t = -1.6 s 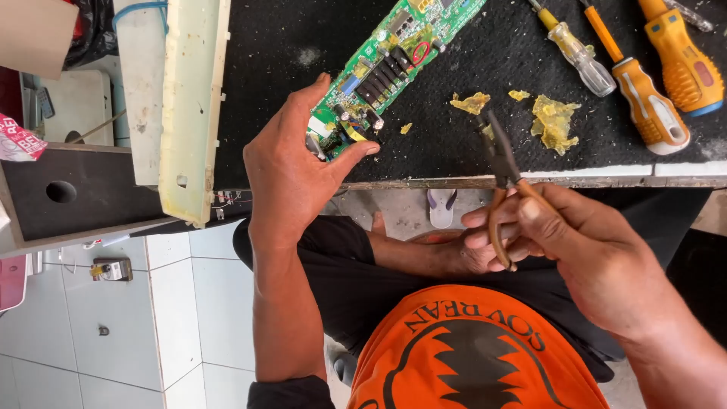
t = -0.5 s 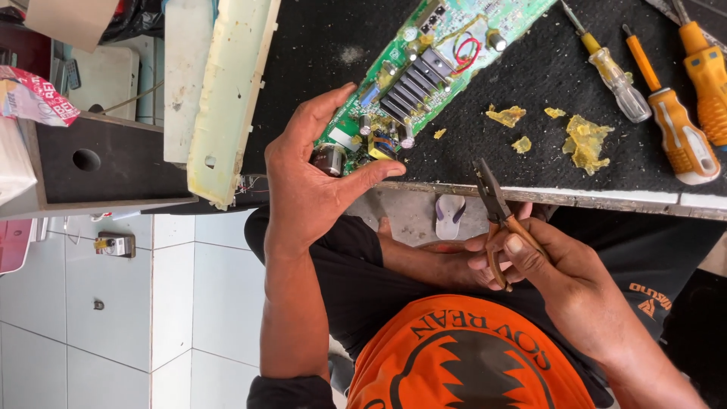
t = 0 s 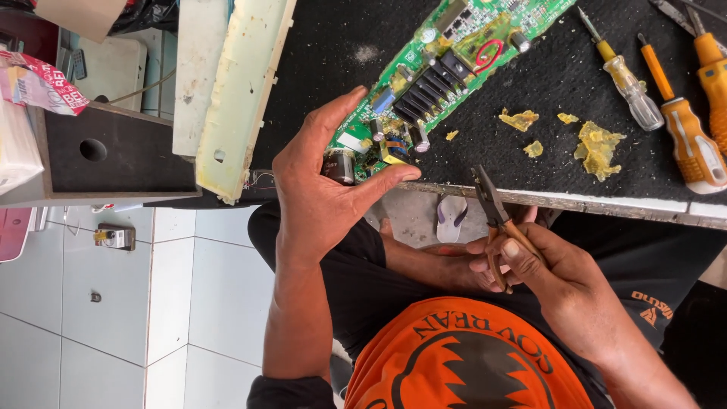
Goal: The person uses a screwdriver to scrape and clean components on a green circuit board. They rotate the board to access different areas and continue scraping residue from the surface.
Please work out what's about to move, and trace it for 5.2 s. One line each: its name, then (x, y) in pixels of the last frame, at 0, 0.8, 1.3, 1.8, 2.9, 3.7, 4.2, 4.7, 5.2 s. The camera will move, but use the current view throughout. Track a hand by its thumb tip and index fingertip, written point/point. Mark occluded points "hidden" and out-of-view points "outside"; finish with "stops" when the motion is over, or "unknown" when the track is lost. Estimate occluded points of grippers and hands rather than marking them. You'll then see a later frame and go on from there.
green circuit board: (434, 82) (481, 50) (483, 77) (403, 12) (434, 49) (451, 68) (450, 69) (433, 98) (427, 92)
pliers with brown-orange handles: (500, 223) (560, 102) (562, 102) (557, 98) stops
left hand: (413, 171)/(360, 95) (415, 132)/(415, 84) (411, 151)/(394, 86) (342, 111)/(380, 83) (352, 125)/(360, 113) (373, 150)/(419, 133) (404, 132)/(387, 173) (398, 56)/(409, 25) (438, 150)/(424, 56)
right hand: (508, 242)/(473, 250) (545, 133)/(585, 117) (549, 126)/(585, 127) (532, 128)/(546, 119) (425, 164)/(436, 164) (441, 203)/(482, 116) (459, 149)/(498, 91) (457, 146)/(478, 106) (639, 114)/(651, 84)

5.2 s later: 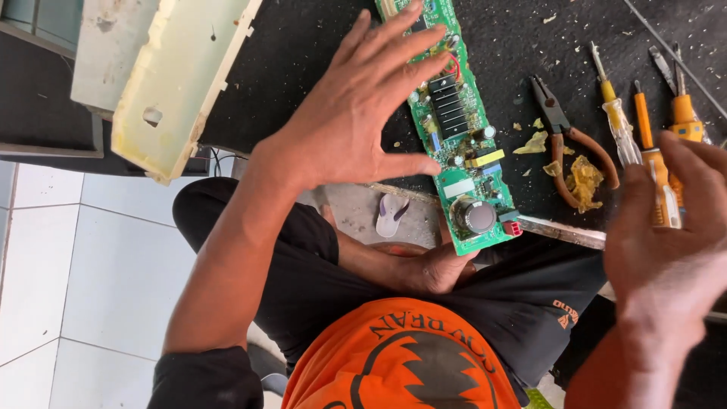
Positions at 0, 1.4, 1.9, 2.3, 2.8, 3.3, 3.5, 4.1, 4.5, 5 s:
green circuit board: (448, 105) (448, 105) (448, 105) (448, 105) (448, 105) (441, 102) (442, 103) (435, 107) stops
long thin screwdriver: (701, 93) (701, 93) (701, 93) (641, 178) (560, 290) (509, 291) (489, 292) (479, 289) (473, 285) (473, 276)
right hand: (640, 168)/(659, 142) outside unknown

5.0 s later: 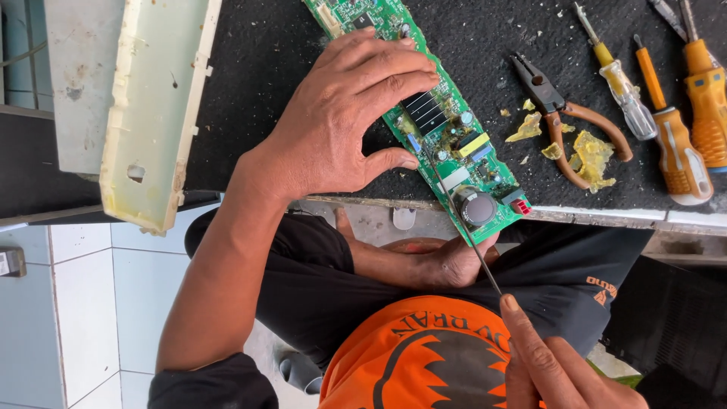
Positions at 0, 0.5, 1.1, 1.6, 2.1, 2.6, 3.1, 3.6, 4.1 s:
long thin screwdriver: (491, 276) (485, 263) (479, 261) (476, 259) (469, 248) (468, 243) (474, 248) (468, 241) (461, 237)
right hand: (552, 337)/(514, 296) (532, 322)/(507, 287) (515, 322)/(496, 279) (489, 314)/(483, 274) (484, 309)/(482, 265) (480, 298)/(482, 259) (496, 301)/(486, 259) (500, 296)/(481, 256) (480, 286)/(472, 251)

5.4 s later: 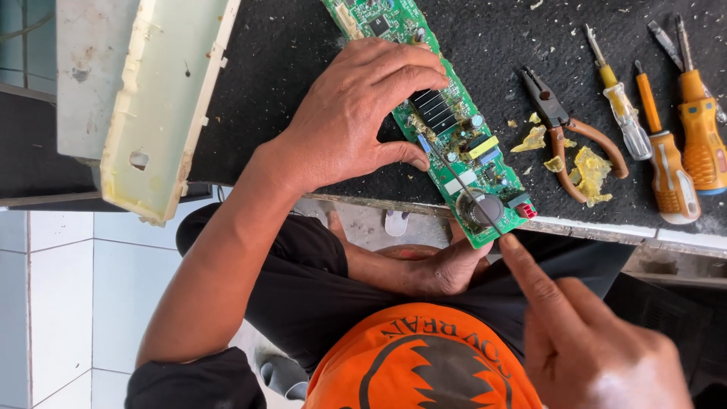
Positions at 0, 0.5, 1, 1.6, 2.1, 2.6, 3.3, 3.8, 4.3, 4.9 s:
long thin screwdriver: (499, 232) (485, 244) (497, 251) (540, 249) (537, 246) (507, 260) (508, 248) (525, 245) (508, 241) (497, 255)
right hand: (555, 294)/(512, 236) (527, 311)/(497, 253) (574, 328)/(520, 259) (611, 333)/(570, 268) (617, 320)/(563, 261) (572, 354)/(535, 273) (571, 361)/(531, 259) (600, 318)/(550, 248) (599, 335)/(536, 242) (566, 329)/(530, 254)

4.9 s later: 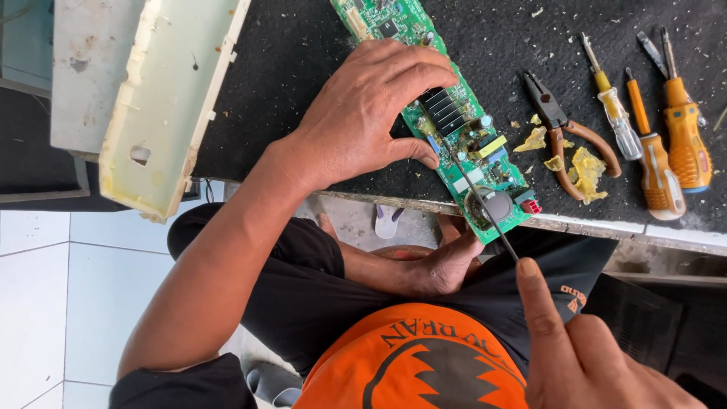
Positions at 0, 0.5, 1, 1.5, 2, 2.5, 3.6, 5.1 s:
long thin screwdriver: (509, 248) (502, 240) (511, 233) (501, 238) (506, 234) (495, 233) (488, 232) (559, 239)
right hand: (578, 317)/(541, 246) (555, 292)/(526, 243) (578, 287)/(533, 232) (567, 293)/(523, 239) (553, 284)/(524, 235) (567, 285)/(515, 231) (534, 281)/(504, 231) (612, 316)/(579, 263)

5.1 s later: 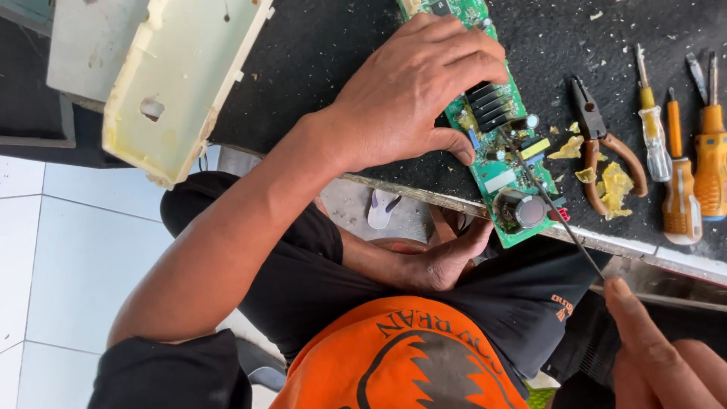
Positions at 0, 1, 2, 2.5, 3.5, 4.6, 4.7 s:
long thin screwdriver: (585, 252) (575, 236) (523, 268) (516, 263) (487, 248) (512, 245) (522, 246)
left hand: (478, 141)/(506, 74) (467, 163)/(499, 79) (475, 154)/(507, 74) stops
right hand: (629, 333)/(605, 279) (643, 313)/(600, 244) (550, 341)/(540, 290) (535, 331)/(531, 279) (494, 293)/(501, 264) (535, 299)/(529, 257) (552, 304)/(540, 254)

